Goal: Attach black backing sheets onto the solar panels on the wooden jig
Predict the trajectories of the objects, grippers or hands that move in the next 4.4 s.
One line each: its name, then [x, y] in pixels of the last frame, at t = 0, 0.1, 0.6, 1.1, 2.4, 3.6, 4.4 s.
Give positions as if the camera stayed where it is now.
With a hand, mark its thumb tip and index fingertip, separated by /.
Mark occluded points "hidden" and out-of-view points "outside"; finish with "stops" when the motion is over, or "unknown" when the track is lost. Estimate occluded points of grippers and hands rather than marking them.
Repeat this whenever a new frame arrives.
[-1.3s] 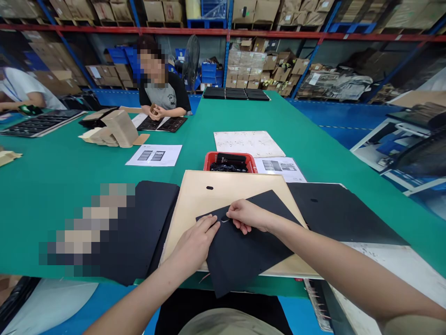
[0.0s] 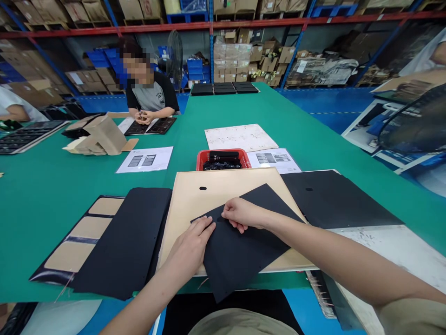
black backing sheet: [244, 240] [244, 240] [244, 240] [244, 241] [245, 241] [246, 240] [246, 220]
left hand: [204, 236]/[217, 225] [204, 235]/[217, 226] [203, 234]/[217, 225] [203, 234]/[216, 225] [201, 233]/[220, 221] [202, 235]/[220, 217] [218, 251]/[214, 209]
right hand: [224, 214]/[229, 220] [224, 214]/[229, 220] [224, 212]/[231, 219] [224, 215]/[230, 219] [223, 216]/[230, 221] [241, 210]/[235, 211] [230, 233]/[221, 218]

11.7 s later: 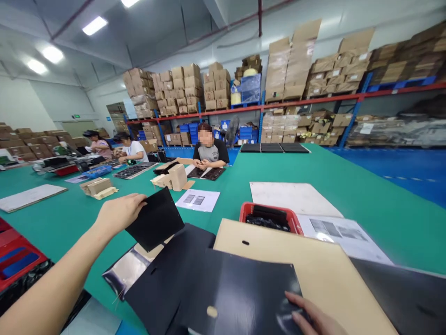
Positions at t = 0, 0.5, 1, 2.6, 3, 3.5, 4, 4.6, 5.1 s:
black three-cell solar panel: [155, 219] [174, 205] [195, 200] [286, 302] [285, 300] [283, 301] [281, 300] [288, 307] [288, 308]
left hand: [144, 200]/[144, 200] [156, 196]/[148, 199] [178, 203]/[170, 201] [247, 284]/[242, 276] [250, 283]/[241, 277] [248, 282]/[236, 281] [244, 282]/[232, 277] [227, 285]/[230, 268] [225, 287]/[230, 268]

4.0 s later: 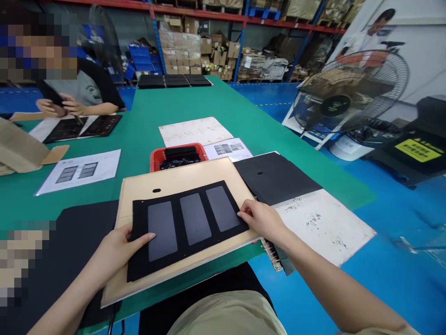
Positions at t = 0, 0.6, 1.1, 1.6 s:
left hand: [155, 232]/[144, 235] [139, 245]/[142, 228] [138, 248]/[141, 228] [125, 231]/[128, 220]
right hand: [242, 212]/[245, 217] [240, 218]/[247, 219] [239, 219]/[246, 220] [240, 204]/[246, 200]

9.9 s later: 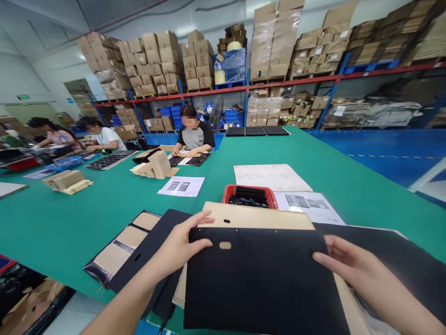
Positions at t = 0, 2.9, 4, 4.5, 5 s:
small black oval patch: [227, 221] [258, 240] [235, 253] [237, 255] [239, 251]
left hand: [210, 238]/[211, 212] [228, 245]/[237, 239] [217, 272]/[234, 262] stops
right hand: [313, 251]/[309, 245] [259, 243]/[257, 245] [242, 252]/[245, 259] stops

